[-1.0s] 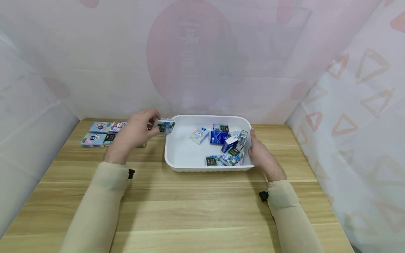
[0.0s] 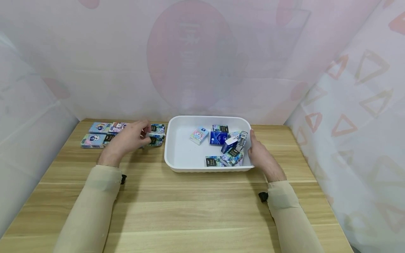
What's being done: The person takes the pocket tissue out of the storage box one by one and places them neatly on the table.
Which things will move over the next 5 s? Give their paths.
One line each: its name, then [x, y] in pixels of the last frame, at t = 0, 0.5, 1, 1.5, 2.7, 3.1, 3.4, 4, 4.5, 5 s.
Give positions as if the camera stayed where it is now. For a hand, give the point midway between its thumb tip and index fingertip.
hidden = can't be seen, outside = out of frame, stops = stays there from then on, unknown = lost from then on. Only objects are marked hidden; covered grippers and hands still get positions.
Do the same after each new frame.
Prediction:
left hand: [145, 136] [150, 136] [155, 136] [153, 135] [172, 135] [191, 139] [207, 142] [228, 143] [233, 141] [228, 140]

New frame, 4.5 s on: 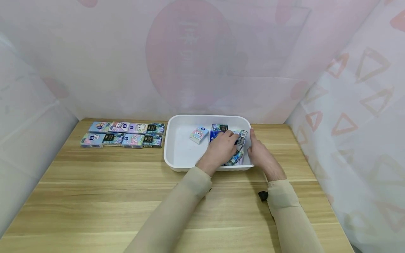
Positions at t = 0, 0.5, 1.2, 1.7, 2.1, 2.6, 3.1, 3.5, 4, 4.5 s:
dark blue tissue pack: [231, 143] [233, 142] [221, 140] [203, 138] [190, 136] [170, 134] [155, 138] [150, 143] [153, 152] [150, 153]
left hand: [232, 141] [228, 140] [215, 136] [197, 131] [182, 131] [162, 129] [146, 131] [143, 138] [147, 145] [143, 148]

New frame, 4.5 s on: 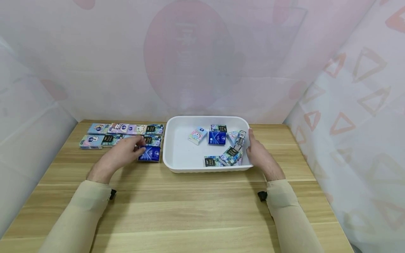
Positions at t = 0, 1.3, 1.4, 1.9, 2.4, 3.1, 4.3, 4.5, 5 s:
floral tissue pack with black label: [213, 162] [213, 162] [213, 162] [213, 162] [213, 162] [215, 160] [194, 151] [188, 149] [166, 146]
left hand: [142, 149] [156, 144] [160, 142] [183, 146] [201, 155] [213, 160] [192, 153] [185, 150] [165, 147]

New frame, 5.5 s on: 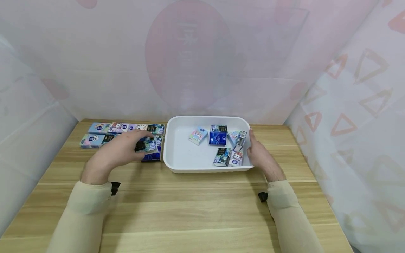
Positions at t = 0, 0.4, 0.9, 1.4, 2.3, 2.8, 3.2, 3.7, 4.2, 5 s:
floral tissue pack with black label: [147, 145] [135, 146] [128, 151] [131, 153] [134, 152] stops
floral tissue pack with black label: [222, 157] [222, 157] [222, 157] [222, 157] [222, 157] [222, 157] [222, 157] [222, 157] [232, 152] [225, 149]
left hand: [144, 145] [135, 147] [126, 151] [126, 153] [154, 144] [170, 146] [191, 151] [214, 153] [224, 153] [217, 150]

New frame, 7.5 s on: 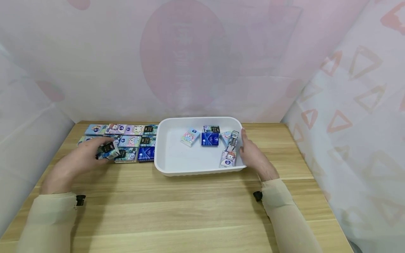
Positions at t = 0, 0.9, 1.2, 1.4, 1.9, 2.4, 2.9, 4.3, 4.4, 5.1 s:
floral tissue pack with black label: [108, 150] [103, 156] stops
light blue cartoon tissue pack: [190, 137] [190, 137] [190, 137] [190, 137] [190, 137] [190, 137] [190, 137] [192, 138] [192, 138] [189, 146]
left hand: [106, 150] [100, 154] [102, 155] [103, 155] [104, 154] [123, 143] [155, 138] [186, 144] [186, 146] [183, 154]

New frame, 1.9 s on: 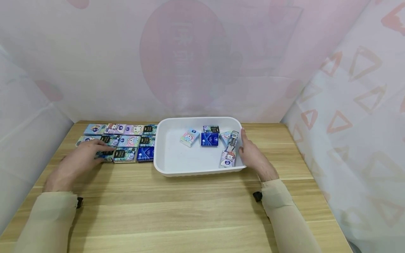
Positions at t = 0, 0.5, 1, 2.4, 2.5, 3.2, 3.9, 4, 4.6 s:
light blue cartoon tissue pack: [189, 138] [189, 138] [189, 138] [192, 138] [191, 138] [189, 146] [181, 148] [177, 145] hidden
left hand: [103, 154] [122, 143] [154, 138] [185, 144] [186, 146] [182, 154] [179, 149] [176, 148] unknown

